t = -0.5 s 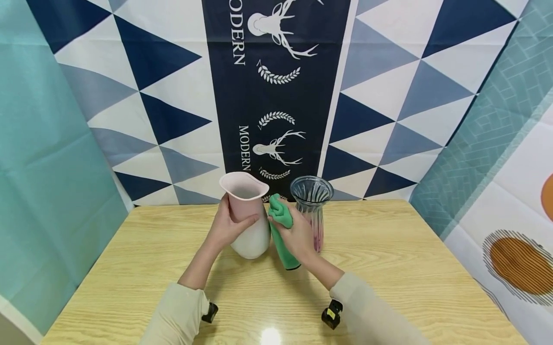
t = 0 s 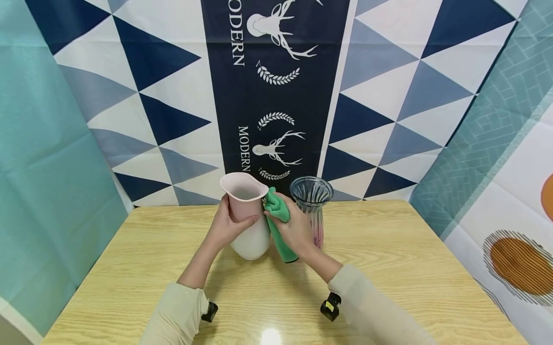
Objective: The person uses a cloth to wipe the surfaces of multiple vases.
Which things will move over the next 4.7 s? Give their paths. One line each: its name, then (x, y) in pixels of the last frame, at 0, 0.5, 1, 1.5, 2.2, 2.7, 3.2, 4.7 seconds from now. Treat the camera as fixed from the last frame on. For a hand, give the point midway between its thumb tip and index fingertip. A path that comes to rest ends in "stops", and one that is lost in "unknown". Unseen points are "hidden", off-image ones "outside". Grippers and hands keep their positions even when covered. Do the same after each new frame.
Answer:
green cloth: (278, 224) (276, 225) (278, 230) (280, 241) (282, 254) (282, 239) (279, 229) (275, 229)
right hand: (279, 203) (274, 204) (275, 209) (278, 220) (281, 230) (283, 217) (279, 206) (273, 209)

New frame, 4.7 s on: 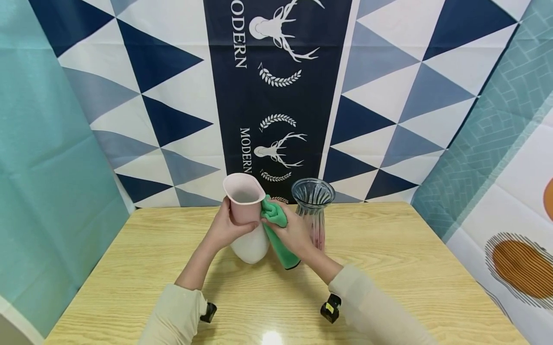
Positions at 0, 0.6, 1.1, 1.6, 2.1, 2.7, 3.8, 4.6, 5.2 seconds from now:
green cloth: (276, 231) (279, 246) (282, 257) (281, 243) (277, 224) (275, 227) (280, 253) (282, 239) (278, 225)
right hand: (275, 211) (278, 225) (280, 234) (281, 219) (276, 201) (273, 207) (279, 231) (283, 217) (278, 202)

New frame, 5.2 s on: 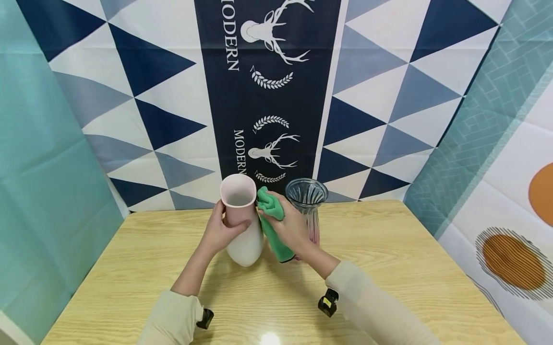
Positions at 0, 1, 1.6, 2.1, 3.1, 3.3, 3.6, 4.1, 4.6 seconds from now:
green cloth: (272, 224) (270, 231) (273, 246) (275, 254) (270, 223) (268, 223) (268, 227) (270, 244) (273, 253)
right hand: (272, 201) (267, 209) (271, 224) (273, 229) (269, 200) (267, 201) (266, 206) (270, 222) (271, 229)

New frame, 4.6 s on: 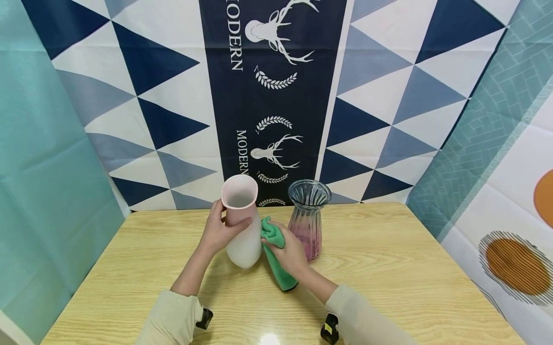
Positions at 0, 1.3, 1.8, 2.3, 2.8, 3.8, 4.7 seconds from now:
green cloth: (276, 254) (271, 224) (273, 232) (276, 246) (278, 256) (275, 230) (272, 228)
right hand: (274, 231) (270, 202) (271, 209) (274, 223) (276, 233) (275, 207) (270, 206)

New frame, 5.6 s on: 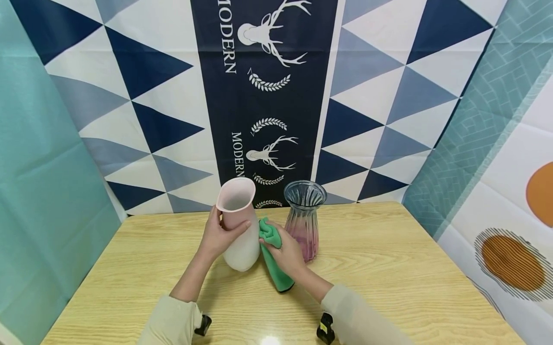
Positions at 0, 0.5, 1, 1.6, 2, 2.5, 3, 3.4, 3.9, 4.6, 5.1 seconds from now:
green cloth: (273, 255) (273, 242) (268, 226) (268, 232) (269, 243) (272, 255) (272, 244) (270, 229) (266, 223) (270, 238) (273, 253)
right hand: (272, 231) (273, 219) (268, 203) (265, 210) (269, 219) (272, 231) (273, 220) (270, 206) (266, 200) (269, 215) (272, 228)

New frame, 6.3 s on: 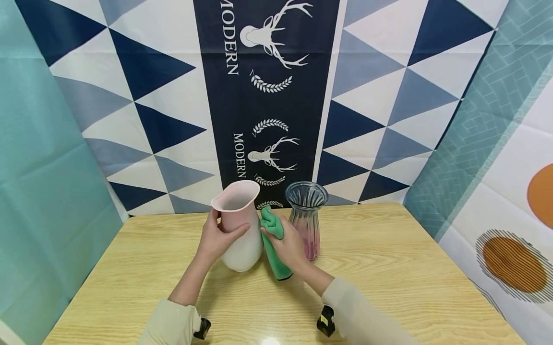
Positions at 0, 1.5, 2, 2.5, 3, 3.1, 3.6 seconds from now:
green cloth: (274, 242) (269, 234) (272, 245) (274, 253) (274, 251) (274, 246) (270, 226)
right hand: (275, 219) (269, 212) (272, 222) (274, 230) (274, 226) (274, 223) (271, 205)

